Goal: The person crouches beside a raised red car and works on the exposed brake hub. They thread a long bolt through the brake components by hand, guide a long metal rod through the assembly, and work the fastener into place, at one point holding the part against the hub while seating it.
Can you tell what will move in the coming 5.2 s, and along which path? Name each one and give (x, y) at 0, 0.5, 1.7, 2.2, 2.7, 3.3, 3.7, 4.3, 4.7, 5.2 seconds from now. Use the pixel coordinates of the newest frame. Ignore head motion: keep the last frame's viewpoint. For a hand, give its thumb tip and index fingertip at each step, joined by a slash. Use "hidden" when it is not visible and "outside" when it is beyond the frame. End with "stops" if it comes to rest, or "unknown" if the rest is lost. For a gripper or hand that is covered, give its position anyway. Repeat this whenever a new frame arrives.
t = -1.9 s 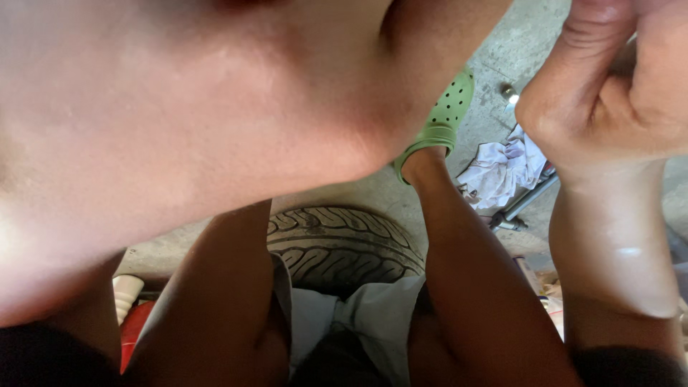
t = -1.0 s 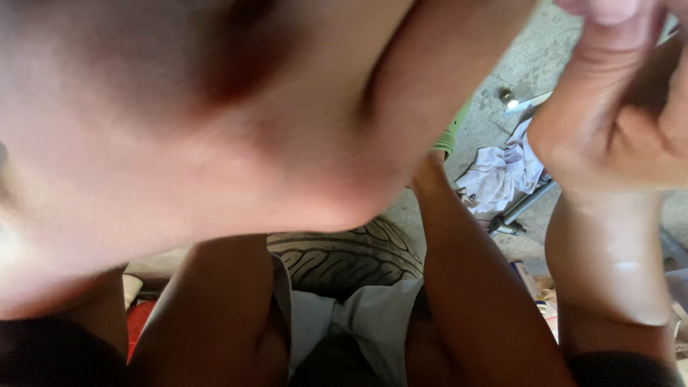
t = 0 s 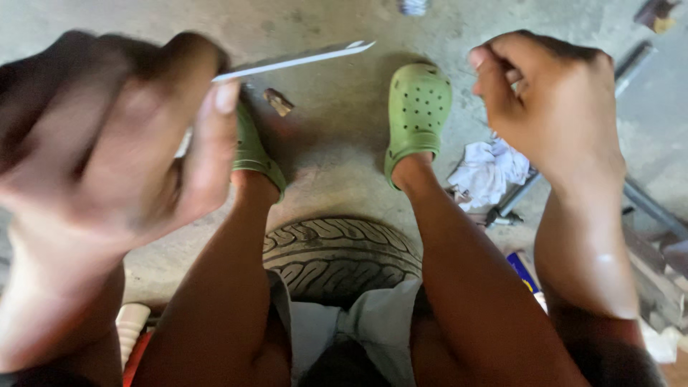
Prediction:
hacksaw blade: (269, 67) (288, 242) (230, 168) (198, 140) (202, 143) (208, 154) (212, 153) (212, 150) (224, 147) (216, 122)
chrome lug nut: (480, 101) (481, 102) (409, 103) (416, 55) (426, 38) (409, 32) (410, 34) (411, 57) (407, 14) outside
left hand: (214, 92)/(209, 51) (273, 200)/(278, 184) (242, 209)/(229, 176) (187, 153)/(172, 120) (192, 156)/(184, 120) (193, 164)/(191, 125) (192, 165)/(191, 126) (196, 162)/(196, 125) (203, 156)/(205, 122) (212, 133)/(201, 84)
right hand: (487, 61)/(487, 69) (469, 89)/(488, 78) outside outside outside outside outside outside outside outside

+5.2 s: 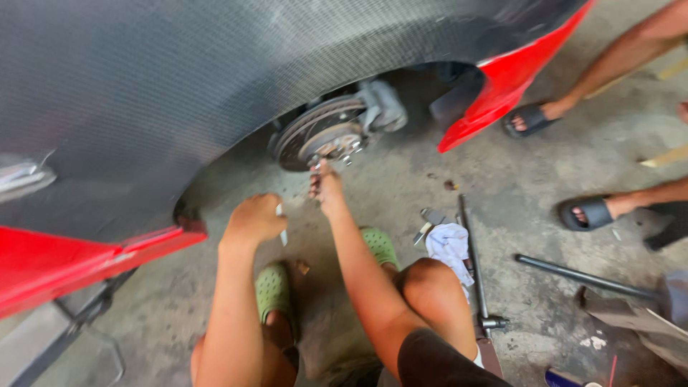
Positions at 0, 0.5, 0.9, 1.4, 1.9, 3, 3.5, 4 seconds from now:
right hand: (321, 144)/(306, 160) (313, 147)/(313, 159) (326, 145)/(309, 166) (319, 148)/(315, 165) (320, 147)/(312, 166) (322, 147)/(312, 164) (317, 151)/(316, 156) (311, 159)/(315, 164)

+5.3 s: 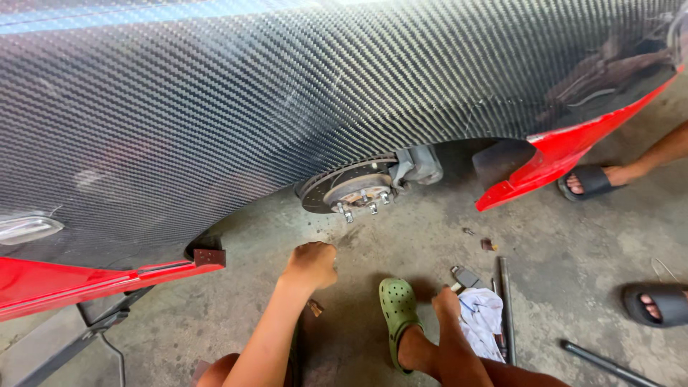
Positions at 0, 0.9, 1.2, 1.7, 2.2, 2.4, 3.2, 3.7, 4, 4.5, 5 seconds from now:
hacksaw blade: hidden (341, 254) (367, 261) (349, 255) (359, 239) (358, 237) (360, 264) (345, 228) (337, 221) (342, 229) (336, 226)
left hand: (326, 271)/(325, 264) (335, 270)/(339, 262) (344, 260)/(343, 256) (323, 264)/(330, 261) (332, 247)/(336, 233) (331, 249)/(333, 240) (325, 271)/(324, 269) (317, 241)/(319, 235) (311, 233)/(313, 231) (318, 233)/(318, 229) (313, 228)/(309, 228)
right hand: (434, 289)/(441, 283) (382, 271)/(396, 265) (383, 273)/(383, 233) (381, 257)/(386, 255) (367, 249)/(373, 239) (373, 241)/(378, 235) (370, 271)/(383, 267) (380, 230)/(378, 224) (378, 222)/(371, 215) (372, 234)/(370, 228) (371, 236)/(368, 232)

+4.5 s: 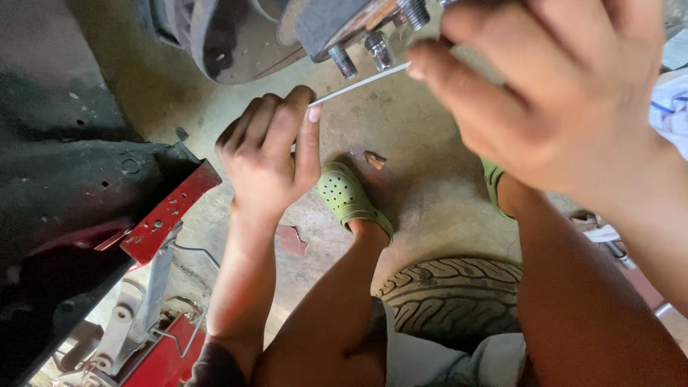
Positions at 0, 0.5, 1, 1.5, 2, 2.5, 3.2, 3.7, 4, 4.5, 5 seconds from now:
hacksaw blade: (365, 81) (347, 75) (345, 76) (340, 79) (350, 75) (345, 75) (353, 75) (346, 80) (360, 75) (343, 84) (351, 80)
left hand: (313, 102)/(308, 93) (293, 104)/(284, 108) (291, 104)/(283, 108) (284, 106)/(277, 110) (283, 109)/(280, 108) (283, 108)/(276, 107) (288, 113)/(282, 111) (292, 117)/(286, 113) (292, 119)/(288, 110) (290, 117)/(281, 108) (284, 115)/(279, 107)
right hand: (457, 74)/(449, 59) (453, 63)/(442, 59) (453, 69)/(437, 69) (445, 65)/(423, 69) (446, 51)/(419, 59) (456, 45)/(434, 55) (452, 47)/(425, 52) (469, 50)/(435, 56) (496, 46)/(451, 47) (457, 49)/(419, 55) (480, 45)/(441, 48)

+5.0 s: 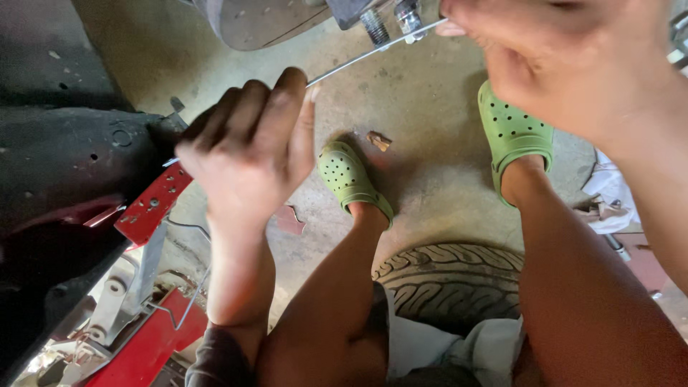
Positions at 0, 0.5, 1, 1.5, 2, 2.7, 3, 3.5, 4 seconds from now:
hacksaw blade: (372, 52) (384, 47) (367, 56) (384, 49) (361, 58) (386, 48) (379, 51) (449, 137) (478, 145)
left hand: (297, 89)/(291, 79) (308, 92)/(300, 83) (296, 96)/(294, 87) (303, 96)/(299, 84) (295, 98)/(296, 85) (306, 97)/(304, 78) (302, 105)/(296, 89) (371, 145)/(358, 121) (362, 68)/(385, 81)
right hand: (516, 20)/(475, 20) (528, 14)/(486, 11) (527, 29)/(475, 31) (521, 19)/(490, 21) (522, 27)/(514, 33) (564, 20)/(564, 37) (564, 31)/(569, 44) (514, 143)/(489, 127) (521, 172)/(515, 145)

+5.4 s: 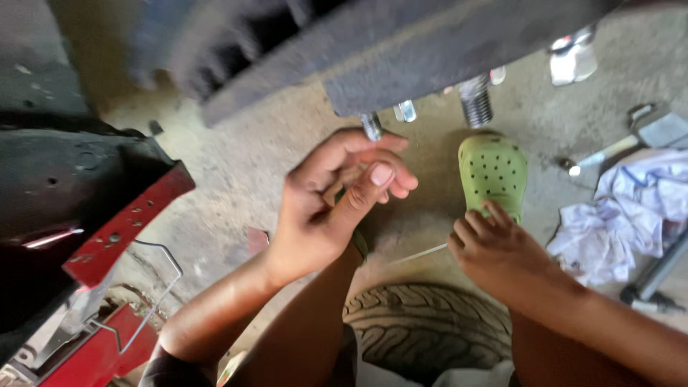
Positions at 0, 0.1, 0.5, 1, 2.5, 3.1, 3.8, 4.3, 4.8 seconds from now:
hacksaw blade: (441, 247) (439, 249) (458, 245) (458, 230) outside (407, 192) (375, 220) (353, 195) (374, 140)
left hand: (374, 175)/(388, 147) (375, 177)/(388, 140) (384, 193)/(390, 125) (388, 302)/(413, 265) outside/(361, 317) (340, 229)/(360, 193) (345, 248)/(352, 226) (319, 211)/(327, 190) (329, 156)/(335, 146)
right hand: (472, 255)/(465, 244) (469, 254)/(462, 243) (492, 249)/(477, 234) (484, 242)/(500, 235) (451, 238)/(463, 216) (440, 192)/(454, 169) (369, 145)/(360, 132) (385, 183)/(390, 166) (446, 130)/(422, 122)

